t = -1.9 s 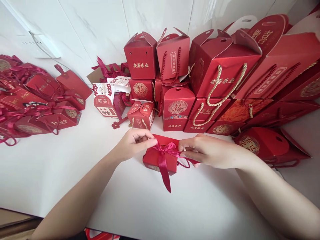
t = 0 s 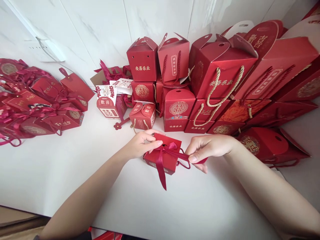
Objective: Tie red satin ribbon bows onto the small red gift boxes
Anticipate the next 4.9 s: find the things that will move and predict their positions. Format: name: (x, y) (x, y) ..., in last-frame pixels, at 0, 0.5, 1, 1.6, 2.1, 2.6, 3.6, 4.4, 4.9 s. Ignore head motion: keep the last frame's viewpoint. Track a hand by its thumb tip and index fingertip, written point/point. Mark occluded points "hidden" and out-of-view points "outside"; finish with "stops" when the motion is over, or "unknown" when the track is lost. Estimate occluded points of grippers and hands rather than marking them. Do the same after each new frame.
left hand: (163, 142)/(150, 154) (165, 148)/(158, 151) (165, 157)/(162, 152) (166, 158)/(164, 152) (164, 159)/(165, 151) (165, 154)/(159, 153) (167, 158)/(154, 155) (163, 157)/(159, 152) (167, 148)/(152, 154)
right hand: (189, 165)/(203, 171) (193, 144)/(187, 144) (173, 149)/(177, 150) (173, 146)/(178, 151) (173, 146)/(180, 152) (172, 143)/(179, 150) (173, 144)/(180, 152) (172, 141)/(180, 152) (168, 142)/(176, 152)

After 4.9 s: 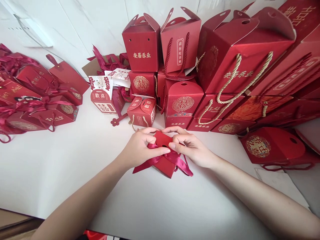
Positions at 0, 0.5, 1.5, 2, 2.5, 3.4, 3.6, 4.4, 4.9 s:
small red gift box with satin ribbon bow: (163, 155) (166, 154) (160, 152) (161, 153) (158, 161) (156, 159) (158, 158) (161, 155) (159, 147)
left hand: (170, 150)/(152, 156) (170, 154)/(149, 156) (158, 161)/(149, 149) (152, 147)/(148, 149) (152, 151)/(140, 155) (149, 147)/(141, 151) (154, 144)/(145, 149) (160, 147)/(160, 150) (158, 140)/(157, 143)
right hand: (171, 144)/(180, 155) (175, 138)/(182, 150) (175, 144)/(182, 155) (175, 142)/(179, 153) (173, 146)/(175, 157) (173, 146)/(176, 156) (174, 143)/(178, 154) (180, 136)/(187, 154) (177, 144)/(181, 153)

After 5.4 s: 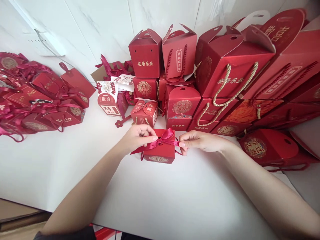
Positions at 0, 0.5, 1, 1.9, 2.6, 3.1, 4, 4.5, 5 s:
left hand: (157, 138)/(155, 140) (154, 134)/(155, 134) (156, 136)/(155, 137) (153, 147)/(151, 143) (153, 144)/(145, 152) (152, 148)/(135, 157) (144, 164)/(130, 167) (149, 147)/(144, 153) (151, 137)/(145, 148)
right hand: (180, 145)/(185, 154) (183, 141)/(185, 145) (157, 157)/(155, 154) (169, 139)/(167, 143) (167, 136)/(171, 146) (166, 136)/(174, 145) (169, 130)/(170, 143) (170, 133)/(167, 136) (152, 169)/(146, 167)

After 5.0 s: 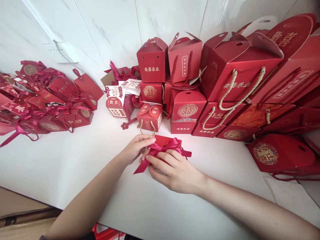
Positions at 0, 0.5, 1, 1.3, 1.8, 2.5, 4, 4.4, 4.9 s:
small red gift box with satin ribbon bow: (165, 151) (155, 149) (153, 154) (152, 156) (153, 155) (157, 153) stops
left hand: (156, 139)/(150, 149) (157, 144)/(142, 146) (156, 145)/(139, 148) (145, 138)/(136, 145) (155, 170)/(145, 186) (146, 164)/(149, 174) (145, 154)/(143, 172) (146, 155)/(147, 169) (147, 157)/(147, 170)
right hand: (156, 171)/(151, 168) (158, 182)/(149, 173) (158, 194)/(151, 191) (167, 172)/(163, 164) (161, 139)/(167, 144) (163, 139)/(171, 147) (165, 140)/(166, 146) (164, 143)/(165, 147) (160, 138)/(166, 146)

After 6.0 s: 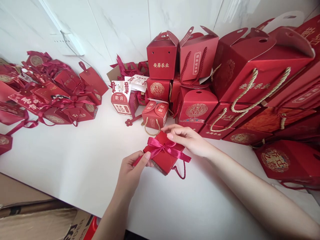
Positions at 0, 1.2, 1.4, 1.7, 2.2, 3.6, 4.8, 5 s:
left hand: (150, 154)/(150, 168) (150, 156)/(149, 169) (150, 156)/(150, 169) (150, 156)/(149, 170) (150, 156)/(149, 171) (166, 142)/(164, 143) (156, 144)/(153, 145) (156, 142)/(153, 147)
right hand: (169, 134)/(173, 145) (170, 129)/(172, 142) (170, 130)/(171, 143) (170, 130)/(171, 143) (169, 131)/(168, 142) (167, 139)/(172, 146) (176, 125)/(174, 131) (173, 130)/(171, 134)

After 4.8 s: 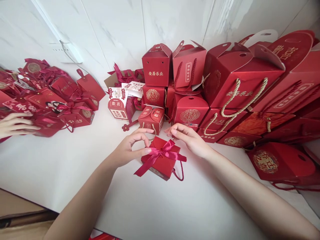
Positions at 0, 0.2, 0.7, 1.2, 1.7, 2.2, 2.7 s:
left hand: (152, 149)/(149, 150) (152, 147)/(150, 152) (158, 154)/(154, 155) (154, 167)/(153, 158) (153, 162)/(148, 159) (160, 154)/(160, 153) (159, 153)/(159, 154)
right hand: (171, 130)/(170, 136) (169, 136)/(167, 139) (167, 146)/(175, 153) (168, 144)/(171, 154) (167, 143)/(171, 153) (177, 146)/(187, 154) (179, 171)/(190, 177)

